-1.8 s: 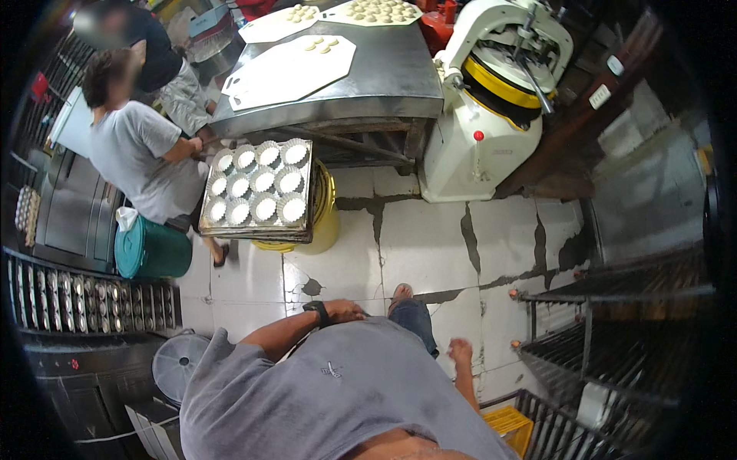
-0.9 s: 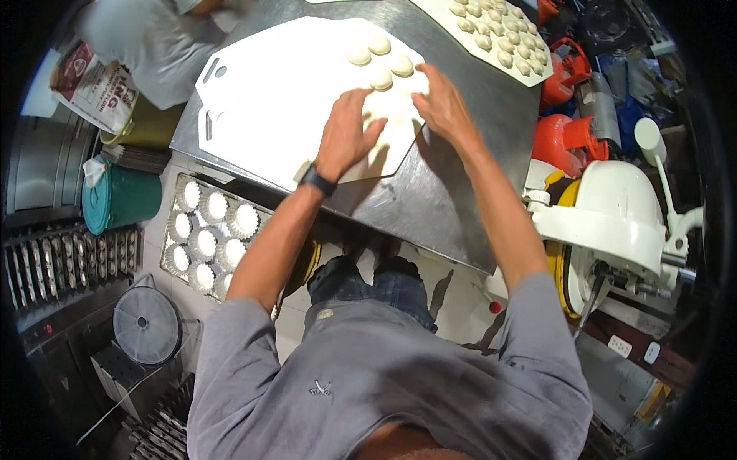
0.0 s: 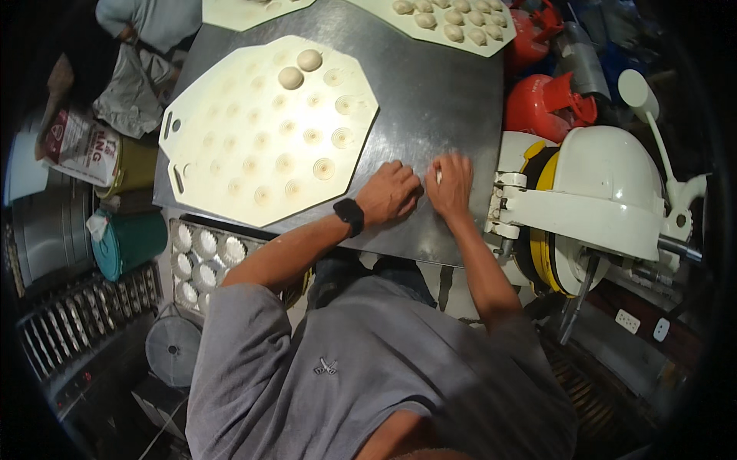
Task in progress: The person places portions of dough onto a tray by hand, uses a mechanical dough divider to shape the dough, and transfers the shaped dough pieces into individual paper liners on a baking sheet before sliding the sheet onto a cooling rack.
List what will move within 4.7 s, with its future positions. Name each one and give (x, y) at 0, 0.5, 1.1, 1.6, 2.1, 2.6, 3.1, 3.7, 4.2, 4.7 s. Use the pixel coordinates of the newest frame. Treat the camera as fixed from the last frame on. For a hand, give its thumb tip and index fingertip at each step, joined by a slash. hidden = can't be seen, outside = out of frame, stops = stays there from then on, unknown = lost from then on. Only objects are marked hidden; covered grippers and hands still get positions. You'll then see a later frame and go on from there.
dough ball: (442, 176) (441, 189) (449, 222) (447, 223) (447, 226) (447, 224) (454, 205) (444, 215) (447, 213) (423, 152)
dough ball: (397, 190) (403, 195) (377, 216) (380, 216) (378, 220) (371, 219) (366, 203) (385, 199) (383, 198) (334, 169)
left hand: (409, 198)/(410, 190) (413, 195)/(417, 184) (393, 214)/(395, 203) (398, 214)/(401, 202) (393, 218)/(398, 208) (386, 216)/(392, 207) (383, 210)/(388, 199) (414, 170)/(410, 152) (413, 193)/(397, 175) (335, 149)/(339, 152)
right hand: (432, 178)/(438, 170) (438, 183)/(440, 179) (441, 210)/(443, 206) (439, 209)/(442, 205) (438, 211)/(441, 206) (437, 210)/(440, 206) (437, 205)/(439, 201) (429, 174)/(435, 171) (452, 218)/(453, 201) (413, 133)/(408, 132)

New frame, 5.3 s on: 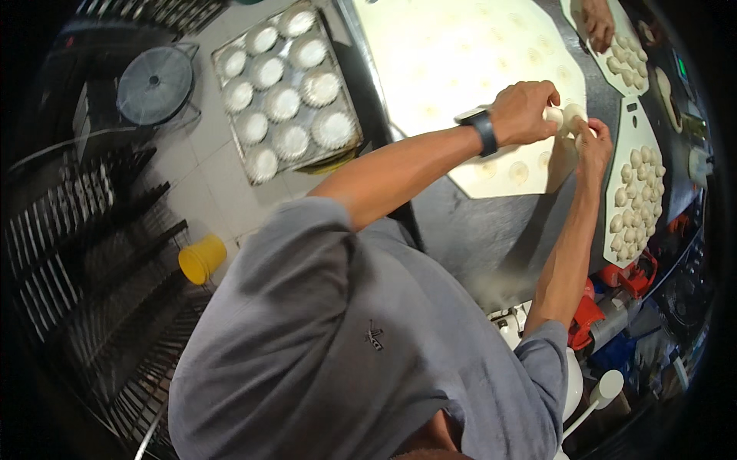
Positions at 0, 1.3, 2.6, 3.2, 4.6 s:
white divider plate with dough portions: (634, 195) (634, 195) (632, 184) (536, 194) (392, 350)
dough ball: (553, 117) (290, 102) (282, 113) stops
dough ball: (575, 117) (324, 87) (320, 94) stops
left hand: (552, 128)/(546, 104) (286, 110)/(284, 98) (410, 113)/(419, 98) (413, 140)/(414, 122) (383, 295)/(394, 304)
right hand: (574, 118)/(580, 121) (326, 93)/(326, 81) (599, 107)/(620, 107) (428, 255)/(461, 228) (362, 390)/(356, 386)

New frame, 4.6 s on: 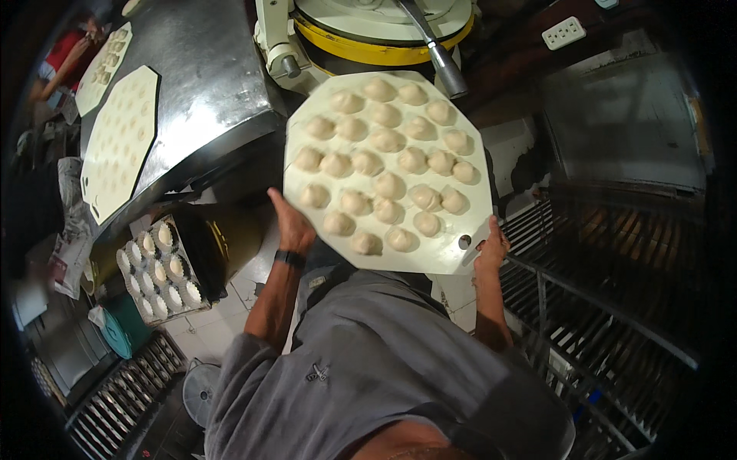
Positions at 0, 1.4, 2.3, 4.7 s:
white divider plate with dough portions: (386, 170) (401, 82) (394, 83) (394, 83)
left hand: (271, 189)/(307, 175) (338, 75)/(337, 90) outside unknown
right hand: (490, 215)/(484, 224) (452, 95)/(445, 100) unknown

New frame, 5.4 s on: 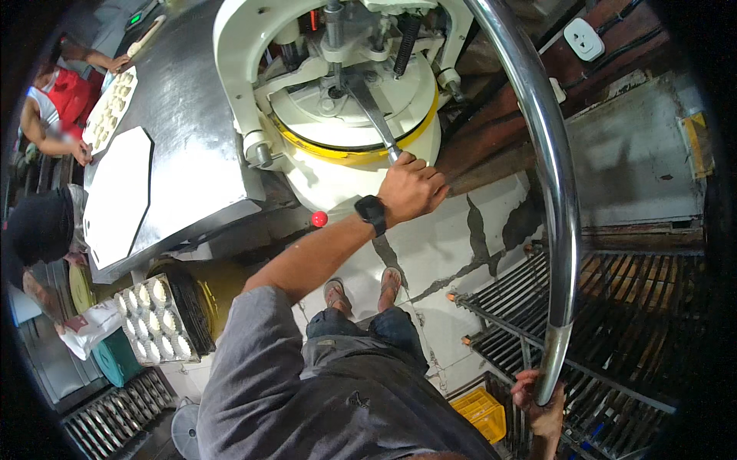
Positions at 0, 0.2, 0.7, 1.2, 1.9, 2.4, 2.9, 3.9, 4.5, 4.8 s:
long curved chrome press lever: (555, 161) (522, 164) (533, 175) (477, 155) (407, 161) (513, 161) (536, 118) (504, 142) (514, 152) (530, 159)
short gray cutting lever: (382, 129) (398, 126) (400, 126) (390, 126) stops
lever with red ball knob: (319, 219) (319, 219) (319, 219) (319, 219) (316, 218) (286, 245) (281, 247) (280, 238) stops
left hand: (439, 192)/(433, 185) (464, 165)/(455, 163) (463, 164)/(455, 165) (462, 179)/(455, 174) (327, 227)/(316, 223) (292, 248)/(290, 245) (291, 248)/(288, 242) (292, 240)/(288, 229) (288, 241)/(285, 233) (291, 241)/(286, 234)
right hand: (516, 392)/(523, 378) (503, 376)/(512, 363) (501, 374)/(509, 362) (464, 342)/(476, 328) (455, 342)/(463, 332) (466, 347)/(471, 342) (477, 338)/(480, 332) (467, 336)/(473, 327) stops

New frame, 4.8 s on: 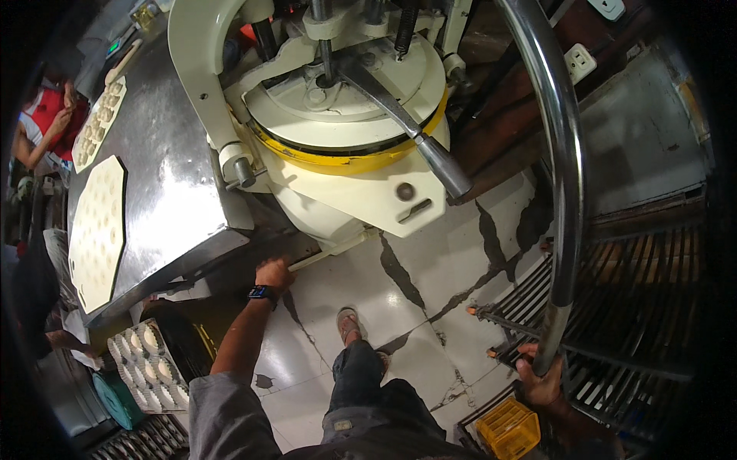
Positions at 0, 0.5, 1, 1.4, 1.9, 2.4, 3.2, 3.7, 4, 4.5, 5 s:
long curved chrome press lever: (567, 149) (572, 139) (573, 131) (572, 117) (570, 100) (568, 100) (574, 115) (577, 119) (577, 117) (568, 150) (583, 195)
lever with red ball knob: (276, 271) (277, 271) (280, 271) (280, 272) (282, 270) (281, 269) (281, 270) (280, 272) (279, 271) (281, 267) (295, 259)
left hand: (294, 275)/(287, 266) (294, 275)/(286, 268) (293, 275)/(288, 266) (296, 274)/(289, 267) (296, 274)/(292, 265) (295, 273)/(291, 262) (295, 273)/(289, 267) (295, 274)/(288, 263) (298, 274)/(289, 267) (299, 271)/(288, 260) (334, 234)/(321, 213)
right hand: (519, 364)/(523, 354) (521, 364)/(531, 350) (523, 361)/(535, 346) (525, 360)/(537, 346) (530, 353)/(534, 347) (530, 353)/(536, 347) (524, 360)/(530, 349) (524, 362)/(529, 351) (524, 359)/(531, 350) (524, 355)/(528, 346) (523, 345)/(527, 348)

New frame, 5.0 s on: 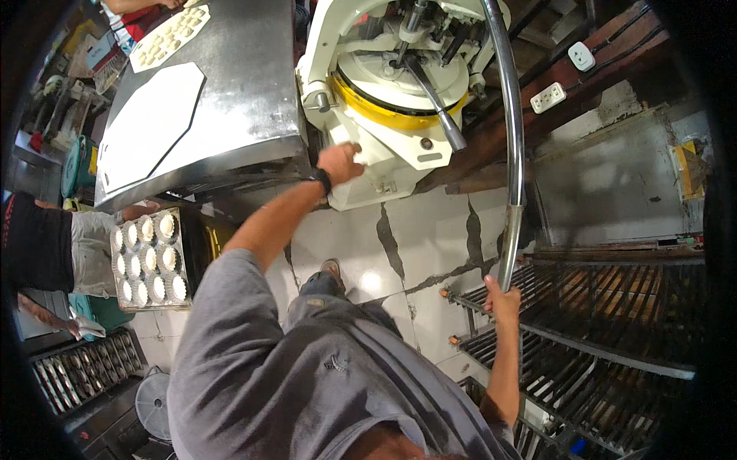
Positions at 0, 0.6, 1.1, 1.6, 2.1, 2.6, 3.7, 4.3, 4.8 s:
white divider plate with dough portions: (405, 138) (405, 138) (405, 138) (405, 138) (401, 134) (397, 145) (250, 186) (165, 142) (146, 134)
long curved chrome press lever: (515, 138) hidden hidden hidden hidden hidden outside stops
lever with red ball knob: (322, 184) (352, 167) (352, 167) (352, 167) (352, 167) (352, 167) (352, 167) (352, 167) hidden
left hand: (362, 168)/(355, 153) (284, 117)/(275, 112) (277, 121)/(269, 115) (275, 120)/(270, 112) (276, 120)/(270, 112) (315, 157)/(317, 161) (175, 249)/(188, 221) (162, 208)/(169, 206) (123, 219)/(127, 214)
right hand: (486, 281)/(489, 289) (692, 200)/(704, 188) (522, 14)/(522, 10) (516, 6)/(516, 8) (447, 161)/(436, 160) (460, 212)/(449, 214) (399, 167)/(390, 173) (237, 198)/(239, 208) (198, 91)/(199, 77)

